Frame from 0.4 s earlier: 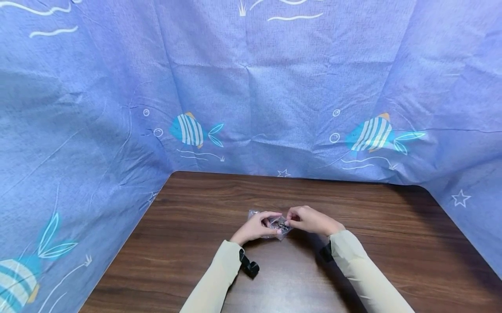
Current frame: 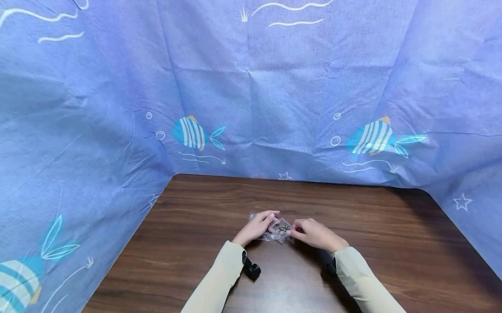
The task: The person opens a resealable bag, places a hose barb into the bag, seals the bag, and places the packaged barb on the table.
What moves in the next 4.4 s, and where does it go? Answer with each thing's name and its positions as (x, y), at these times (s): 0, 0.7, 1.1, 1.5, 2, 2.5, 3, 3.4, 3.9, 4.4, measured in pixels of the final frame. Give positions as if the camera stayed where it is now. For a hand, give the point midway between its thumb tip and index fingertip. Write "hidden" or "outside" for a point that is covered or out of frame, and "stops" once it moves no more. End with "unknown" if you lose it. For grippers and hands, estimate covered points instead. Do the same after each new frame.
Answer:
clear resealable bag with metal hose barbs: (278, 230) (280, 231) (280, 231) (278, 233) (287, 221) stops
left hand: (278, 216) (283, 223) (283, 219) (280, 210) (279, 200) (281, 203) stops
right hand: (292, 236) (285, 247) (288, 241) (300, 228) (309, 210) (312, 207) (310, 209) (310, 207) (306, 208) (305, 208)

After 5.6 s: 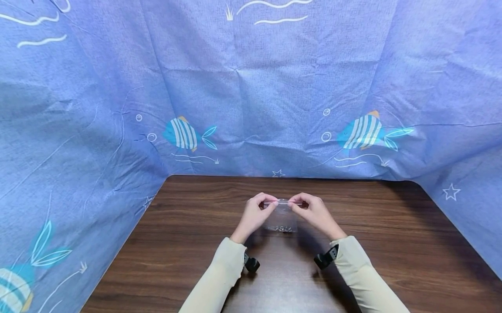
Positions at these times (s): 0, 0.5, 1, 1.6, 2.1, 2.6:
clear resealable bag with metal hose barbs: (281, 217) (280, 217) (281, 218) (283, 215) (287, 225) (285, 222)
right hand: (290, 205) (288, 206) (289, 205) (297, 203) (303, 208) (299, 203)

